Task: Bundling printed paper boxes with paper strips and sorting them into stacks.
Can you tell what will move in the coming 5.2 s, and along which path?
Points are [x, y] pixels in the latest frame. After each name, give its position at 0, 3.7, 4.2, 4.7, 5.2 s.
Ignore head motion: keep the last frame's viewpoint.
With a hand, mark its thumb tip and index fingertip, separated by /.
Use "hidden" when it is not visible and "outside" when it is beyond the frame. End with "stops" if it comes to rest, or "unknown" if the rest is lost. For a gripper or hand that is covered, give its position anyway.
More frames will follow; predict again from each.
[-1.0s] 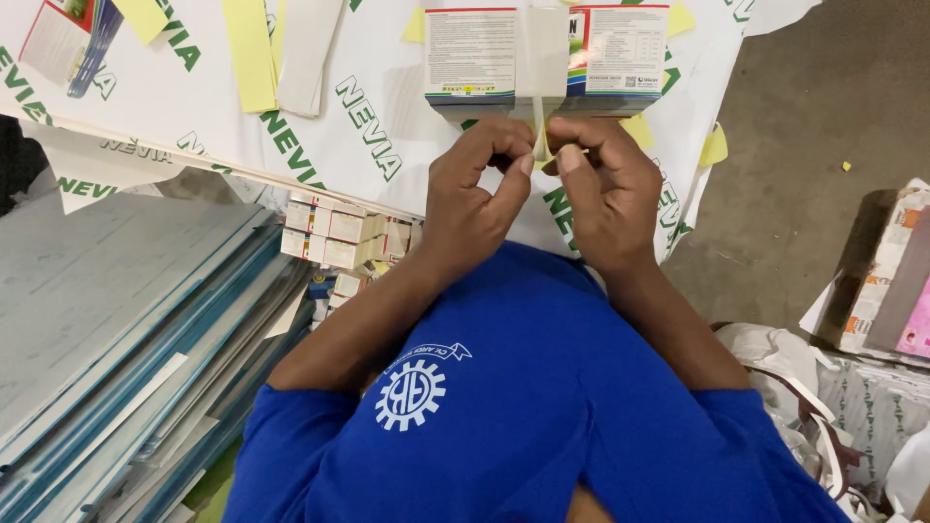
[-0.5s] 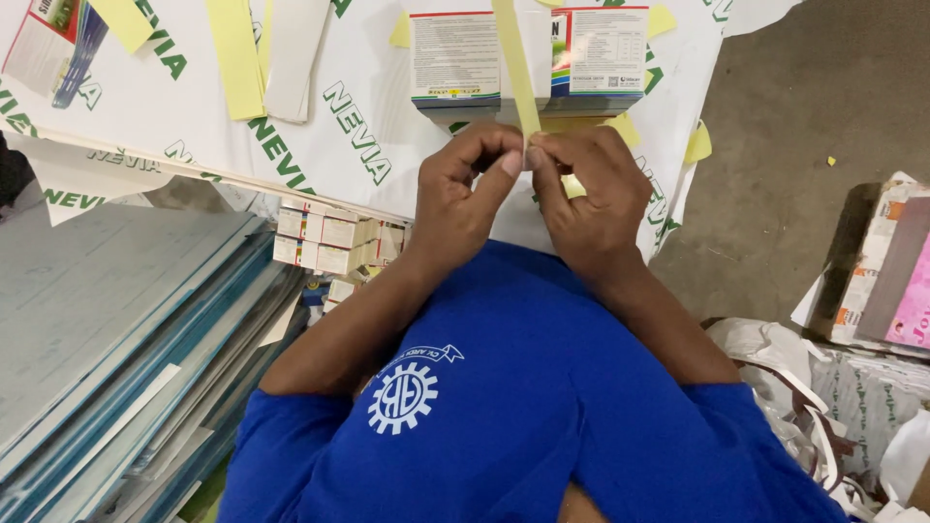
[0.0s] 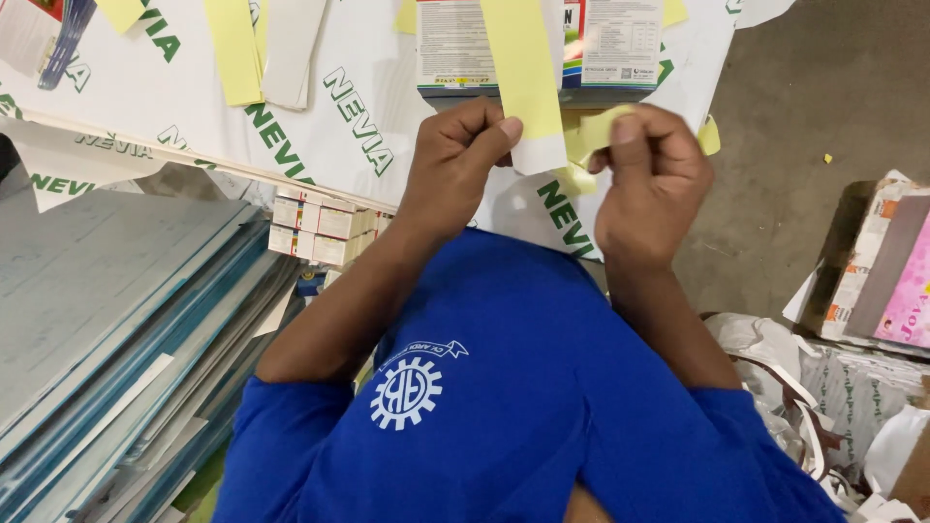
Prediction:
yellow-backed paper strip: [523, 76] [638, 47] stops
stack of printed Sidatan labels: hidden hidden outside outside [654, 2]
left hand: [513, 122]/[511, 150] [412, 44]/[407, 17] outside outside [534, 21]/outside

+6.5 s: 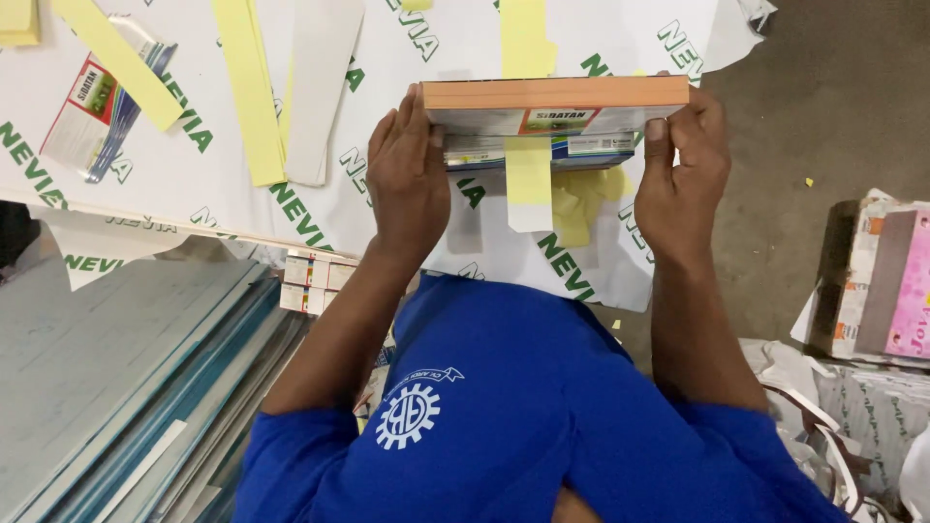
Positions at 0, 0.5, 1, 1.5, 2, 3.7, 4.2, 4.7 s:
yellow-backed paper strip: [527, 166] [527, 166] [527, 166] [527, 166] [527, 166] [527, 166] [493, 179] [495, 109]
stack of printed Sidatan labels: [555, 108] [547, 103] [526, 113] [524, 115] [524, 116] [527, 115] [505, 117] [513, 116]
left hand: [433, 130]/[421, 89] [426, 129]/[422, 113] [421, 133]/[419, 143] [420, 134]/[416, 147] [422, 136]/[413, 143] [466, 164]/[467, 126] [465, 168]/[464, 128] [477, 160]/[457, 135]
right hand: [657, 115]/[647, 102] [655, 116]/[654, 107] [636, 116]/[631, 111] [634, 119]/[629, 111] [630, 122]/[629, 114] unknown

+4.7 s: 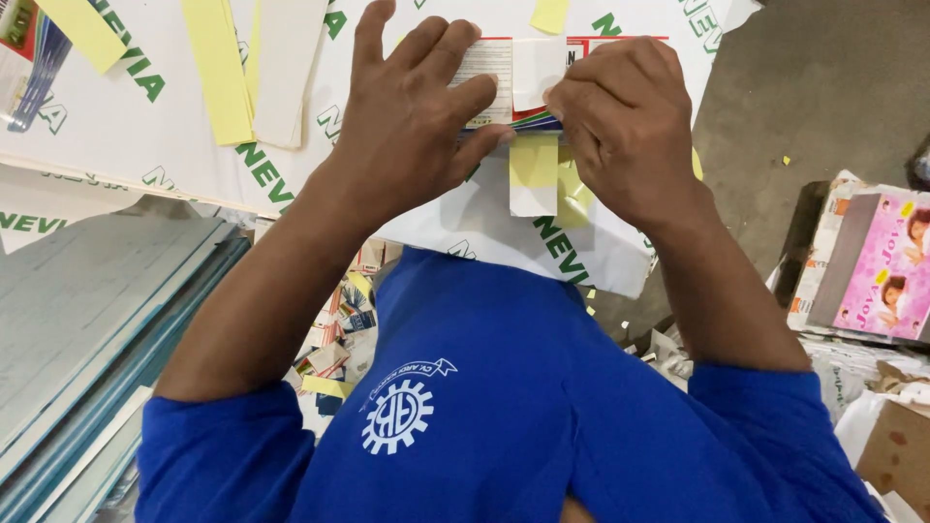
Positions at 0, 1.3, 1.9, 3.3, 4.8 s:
yellow-backed paper strip: [538, 80] [529, 94] [534, 87] [524, 106] [524, 106]
stack of printed Sidatan labels: [541, 84] [521, 92] [525, 83] [524, 104] [524, 104]
yellow-backed paper strip: [219, 70] [219, 70] [219, 70] [213, 50] [486, 91]
left hand: [495, 134]/[472, 103] [485, 141]/[496, 98] [489, 142]/[496, 97] [244, 109]/[194, 121] [488, 188]/[496, 183]
right hand: [562, 101]/[559, 103] [544, 84]/[561, 81] [546, 77]/[562, 80] [684, 153]/[697, 135] [511, 194]/[522, 172]

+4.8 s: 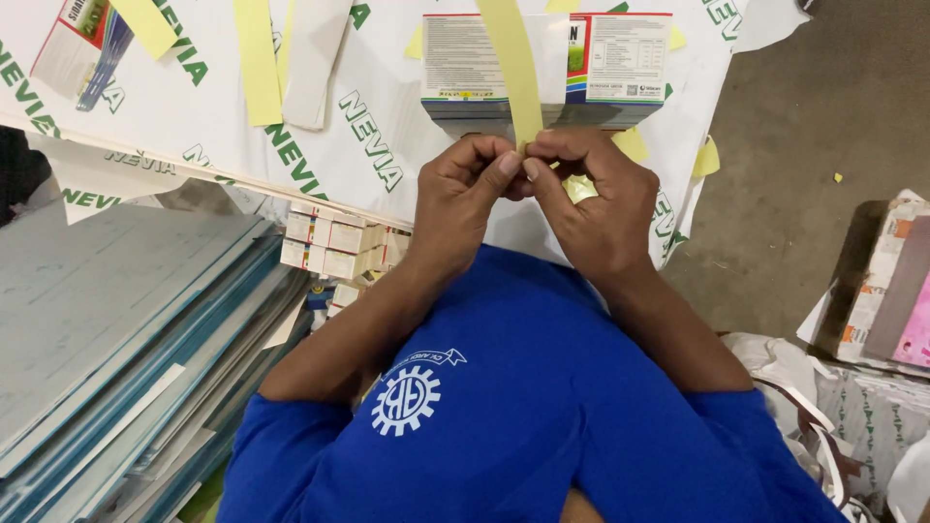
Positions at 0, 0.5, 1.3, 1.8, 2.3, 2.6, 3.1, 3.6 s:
yellow-backed paper strip: [513, 65] [502, 76] [470, 71] [510, 77] [516, 79] [516, 82] [485, 83] [489, 75]
left hand: [511, 158]/[519, 156] [527, 166]/[527, 157] [527, 166]/[527, 151] [518, 160]/[515, 149] [519, 164]/[512, 165] [516, 166]/[512, 160] [515, 171]/[516, 164] [522, 133]/[524, 154]
right hand: [530, 161]/[542, 139] [537, 160]/[563, 123] [546, 148]/[577, 132] [542, 153]/[579, 126] [532, 156]/[571, 120] [542, 154]/[559, 122] [539, 154]/[536, 140] [550, 152]/[552, 145]

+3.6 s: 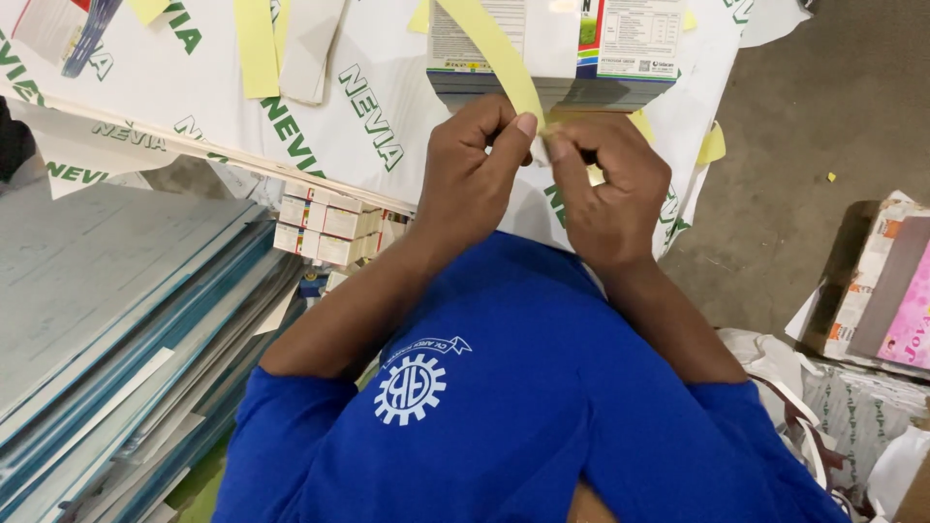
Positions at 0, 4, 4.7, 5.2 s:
yellow-backed paper strip: [497, 55] [667, 57] stops
left hand: [526, 119]/[526, 142] outside outside outside
right hand: [553, 140]/[556, 133] outside outside outside

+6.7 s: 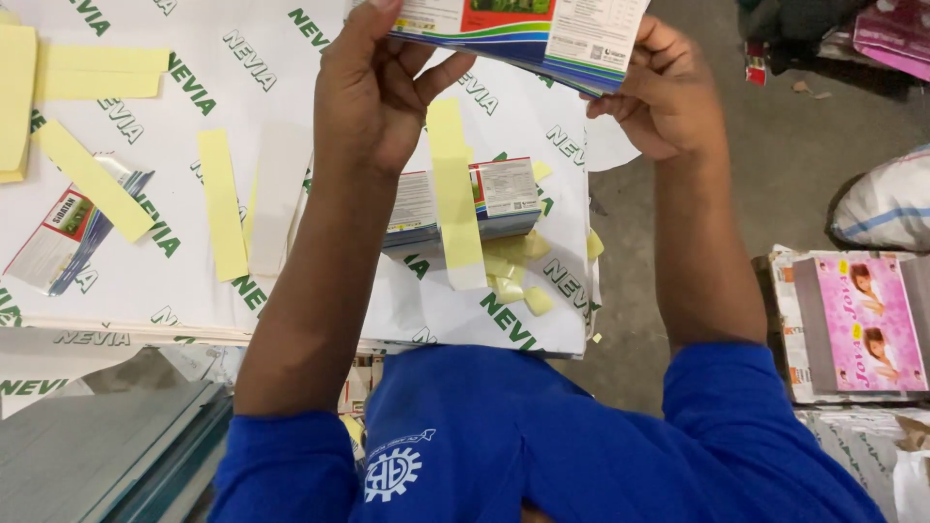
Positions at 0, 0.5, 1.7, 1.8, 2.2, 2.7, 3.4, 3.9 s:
stack of printed Sidatan labels: [516, 29] [271, 60] [432, 146] [443, 153] [457, 184] [457, 187] [452, 183] [455, 171]
left hand: [382, 2]/outside [175, 102]/[198, 90] [348, 175]/[363, 157] [368, 188]/[366, 169] [397, 219]/[343, 161] [387, 217]/[334, 172] [354, 219]/[341, 187] [347, 200]/[346, 187]

